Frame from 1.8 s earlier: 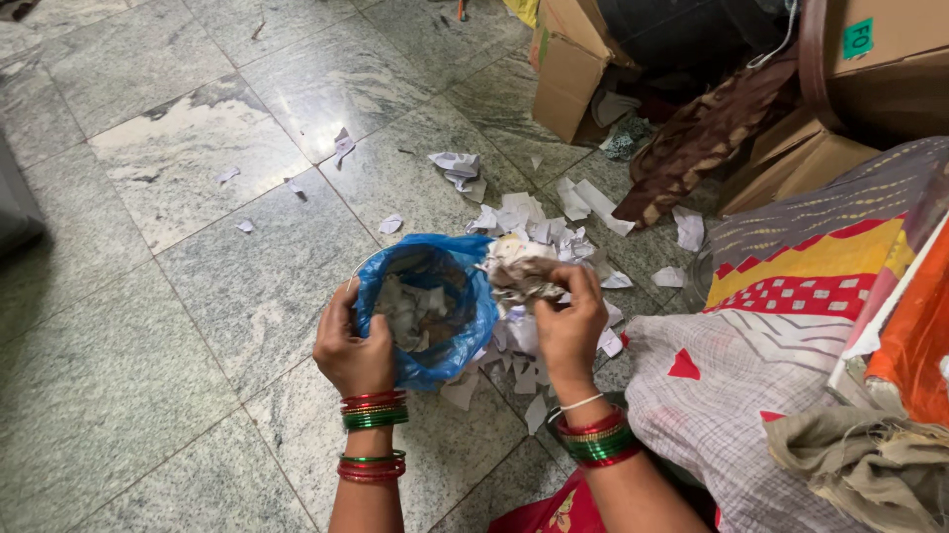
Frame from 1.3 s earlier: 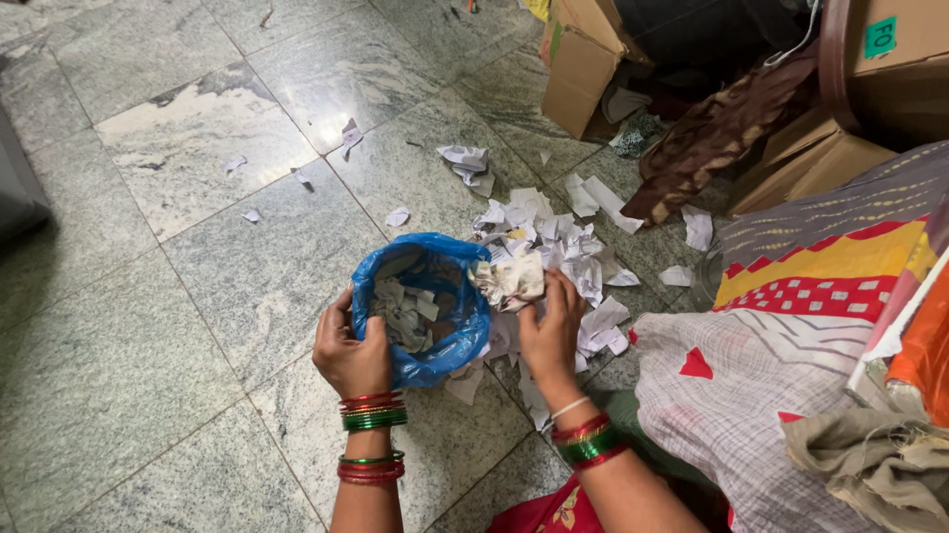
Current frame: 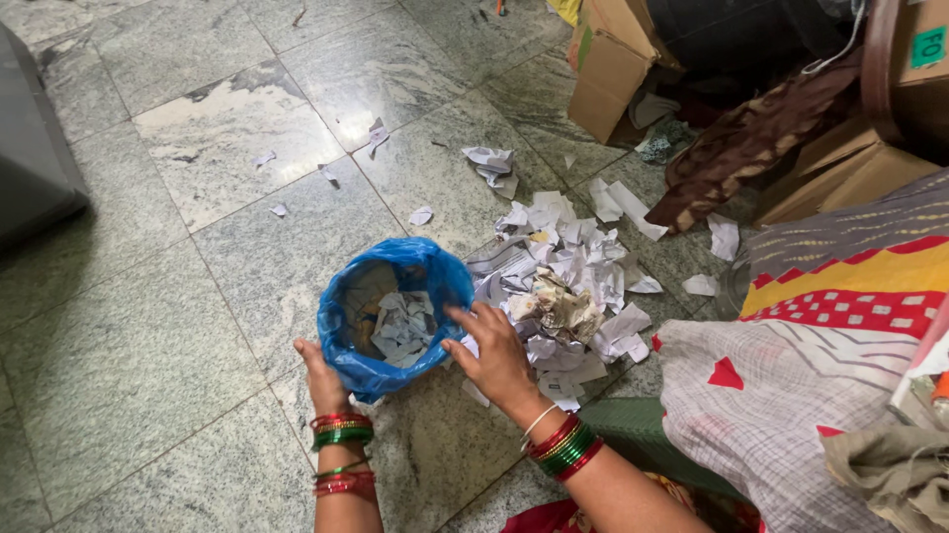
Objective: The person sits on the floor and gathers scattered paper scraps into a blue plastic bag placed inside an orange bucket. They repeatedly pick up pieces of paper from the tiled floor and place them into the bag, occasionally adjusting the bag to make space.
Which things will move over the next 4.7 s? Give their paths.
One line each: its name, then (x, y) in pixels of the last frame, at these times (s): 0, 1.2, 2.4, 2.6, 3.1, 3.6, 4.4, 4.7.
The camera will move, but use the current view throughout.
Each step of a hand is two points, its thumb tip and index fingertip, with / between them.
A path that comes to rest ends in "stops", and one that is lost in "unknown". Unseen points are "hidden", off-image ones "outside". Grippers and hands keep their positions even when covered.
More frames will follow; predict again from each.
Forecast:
orange bucket: (394, 320) (449, 327) (341, 293) stops
blue plastic bag: (394, 317) (492, 312) (519, 294) (521, 307) (529, 305) (529, 313) (549, 276) (508, 278)
left hand: (298, 341)/(330, 333) (442, 340)/(428, 331) (454, 318)/(452, 308) (477, 315)/(475, 303) (483, 303)/(476, 305) (491, 337)/(480, 314) (520, 220)/(501, 216) (493, 201)/(473, 200)
right hand: (440, 346)/(451, 307) (533, 295)/(517, 293) (577, 308)/(564, 297) (561, 328)/(547, 313) (579, 313)/(569, 301) (597, 310)/(589, 300) (591, 306)/(605, 284) (532, 311)/(526, 304)

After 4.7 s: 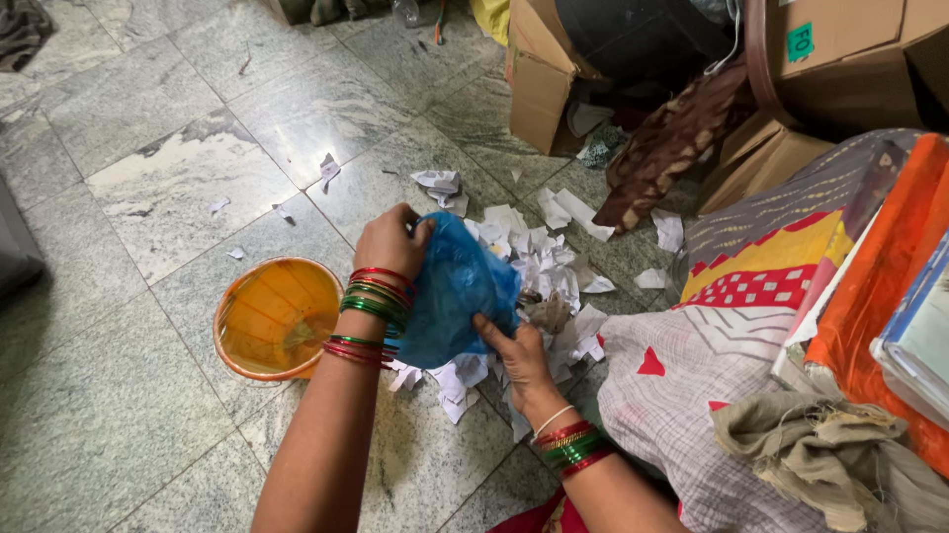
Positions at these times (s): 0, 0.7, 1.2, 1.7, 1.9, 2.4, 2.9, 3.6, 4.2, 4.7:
blue plastic bag: (454, 292) (464, 285) (461, 285) (492, 291) (457, 262) (447, 253) (451, 280) (421, 284) (428, 305) (428, 288)
left hand: (431, 220)/(414, 221) (427, 260)/(423, 230) (400, 237)/(398, 216) (462, 266)/(459, 241) (386, 215)/(382, 199) (398, 221)/(394, 202) (418, 229)/(424, 214) (338, 232)/(320, 206) (433, 299)/(431, 292) (368, 277)/(382, 266)
right hand: (478, 321)/(475, 315) (504, 302)/(510, 295) (531, 313)/(513, 297) (482, 306)/(479, 290) (499, 317)/(500, 296) (514, 311)/(511, 305) (520, 318)/(518, 305) (493, 304)/(468, 300) (443, 354)/(426, 352) (482, 319)/(489, 306)

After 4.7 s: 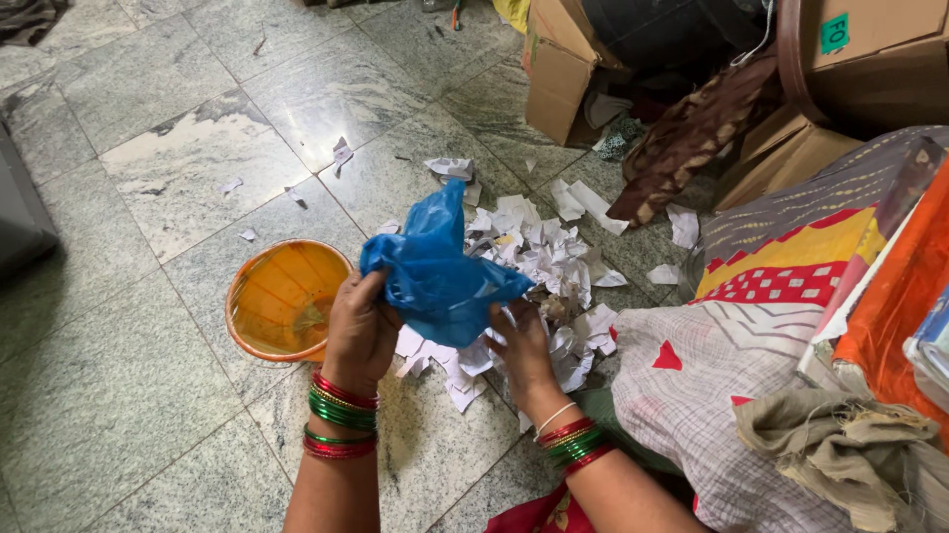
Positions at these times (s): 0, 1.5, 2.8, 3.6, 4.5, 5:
blue plastic bag: (442, 277) (461, 264) (270, 307) (381, 329) (383, 361) (371, 349)
left hand: (383, 264)/(397, 254) (392, 294)/(423, 275) (127, 328)/(141, 315) (324, 345)/(290, 304) (347, 363)/(344, 344) (290, 340)/(290, 315)
right hand: (495, 309)/(502, 296) (491, 323)/(519, 273) (401, 341)/(403, 259) (463, 333)/(466, 258) (449, 350)/(411, 303) (457, 336)/(450, 287)

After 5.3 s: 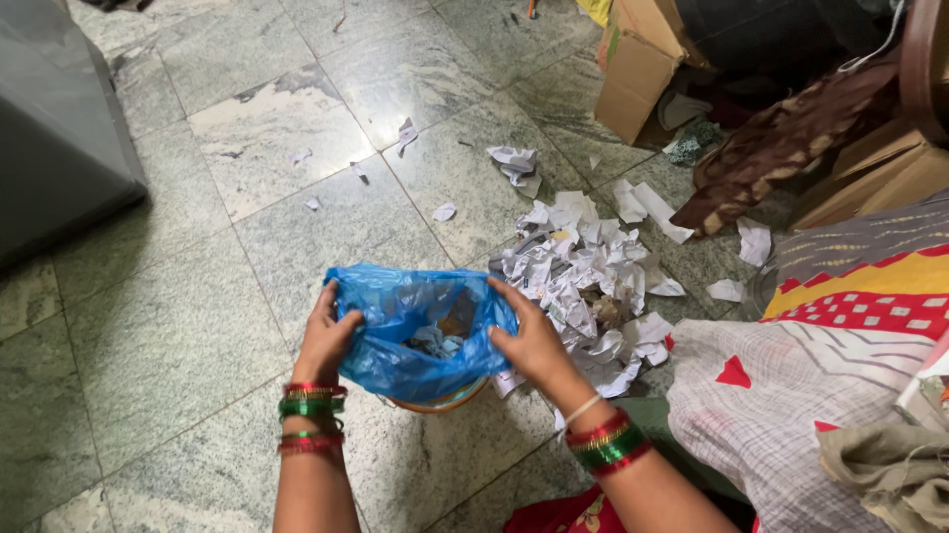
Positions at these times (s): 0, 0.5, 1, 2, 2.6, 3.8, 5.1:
orange bucket: (433, 358) (433, 358) (433, 358) (433, 358) (433, 358) (449, 346) (443, 359)
blue plastic bag: (423, 332) (430, 335) (431, 340) (433, 350) (430, 347) (449, 356) (442, 361)
left hand: (356, 316)/(335, 286) (351, 327)/(342, 310) (397, 392)/(396, 372) (370, 347)/(359, 335) (400, 322)/(364, 300) (431, 274)/(418, 275) (414, 301)/(415, 299)
right hand: (488, 330)/(490, 278) (488, 335)/(490, 308) (469, 383)/(457, 376) (470, 414)/(462, 411) (468, 394)/(469, 374) (498, 314)/(503, 322) (502, 350)/(509, 298)

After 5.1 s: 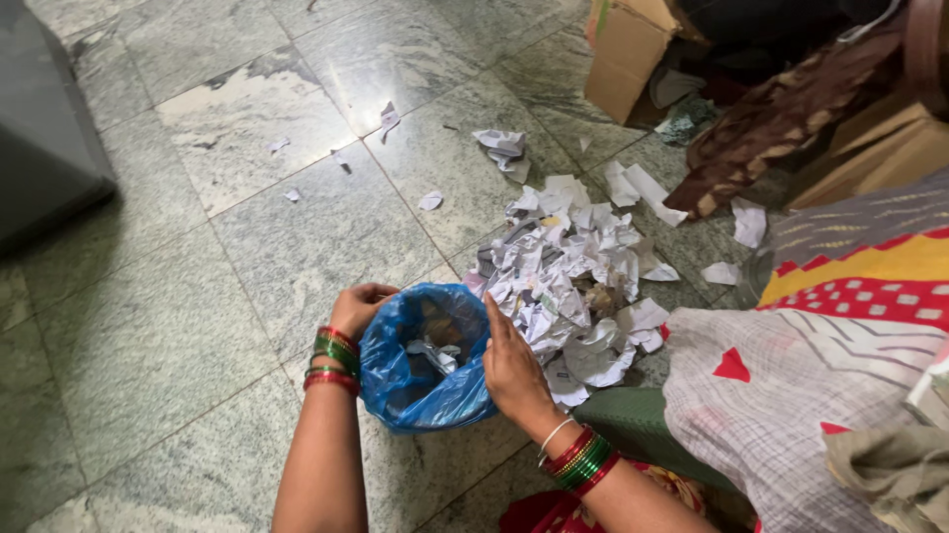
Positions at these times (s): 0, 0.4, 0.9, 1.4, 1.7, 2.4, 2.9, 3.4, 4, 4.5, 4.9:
orange bucket: (429, 358) (428, 348) (432, 348) (434, 347) (435, 348) (383, 282) (375, 231) (375, 231) (375, 231) (385, 231) (406, 229)
blue plastic bag: (429, 357) (428, 347) (432, 347) (434, 345) (435, 347) (384, 280) (375, 230) (375, 230) (375, 230) (385, 230) (406, 228)
left hand: (396, 296)/(397, 293) (377, 335)/(375, 336) (371, 336)/(366, 330) (373, 331)/(366, 327) (375, 331)/(370, 312) (319, 301)/(316, 306) (344, 299)/(348, 303) (514, 304)/(487, 289) (470, 319)/(458, 305) (407, 305)/(355, 281) (407, 300)/(372, 283)
right hand: (489, 345)/(495, 291) (493, 343)/(503, 291) (462, 418)/(444, 403) (466, 427)/(489, 422) (478, 356)/(495, 306) (541, 347)/(541, 325) (511, 376)/(518, 338) (530, 363)/(555, 305) (528, 357)/(545, 307) (527, 362)/(531, 308) (545, 348)/(531, 297)

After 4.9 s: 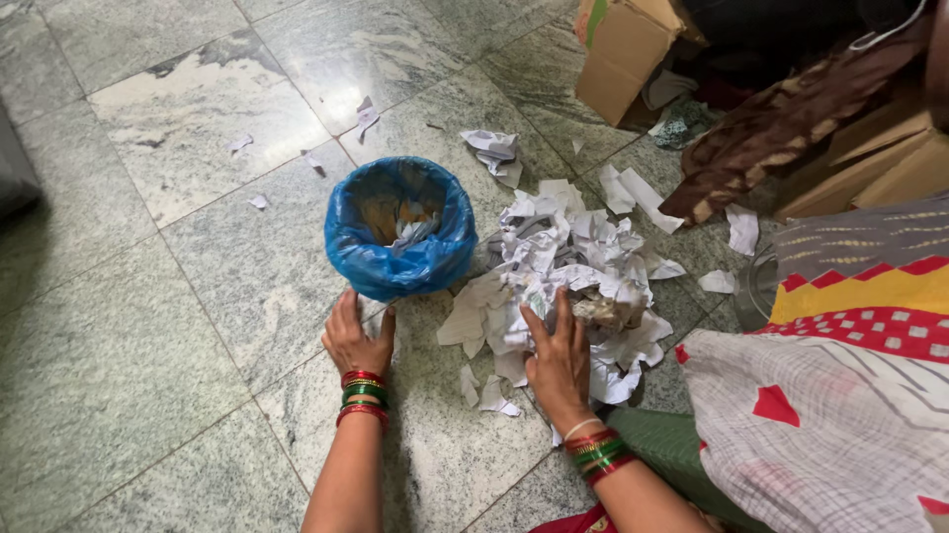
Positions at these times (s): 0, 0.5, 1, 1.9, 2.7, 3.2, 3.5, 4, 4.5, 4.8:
handful of white paper scraps: hidden (541, 302) (561, 326) (413, 224) (408, 245) (408, 245) (408, 245) (408, 245) (408, 245) hidden
handful of white paper scraps: hidden hidden hidden hidden hidden (532, 325) (539, 341) (514, 361) (506, 304) (436, 205)
left hand: (392, 308)/(354, 288) (397, 327)/(364, 306) (549, 332)/(515, 267) (408, 248)/(406, 223) (513, 282)/(520, 278) (537, 336)/(527, 300) (540, 318)/(535, 293) (521, 354)/(490, 332) (511, 302)/(509, 290) (422, 223)/(420, 196)
right hand: (539, 361)/(525, 308) (544, 300)/(543, 281) (539, 323)/(541, 306) (533, 361)/(534, 342) (530, 360)/(571, 313) (531, 364)/(552, 320) (538, 365)/(559, 317) (530, 390)/(523, 350) (536, 325)/(538, 305) (467, 245)/(461, 210)

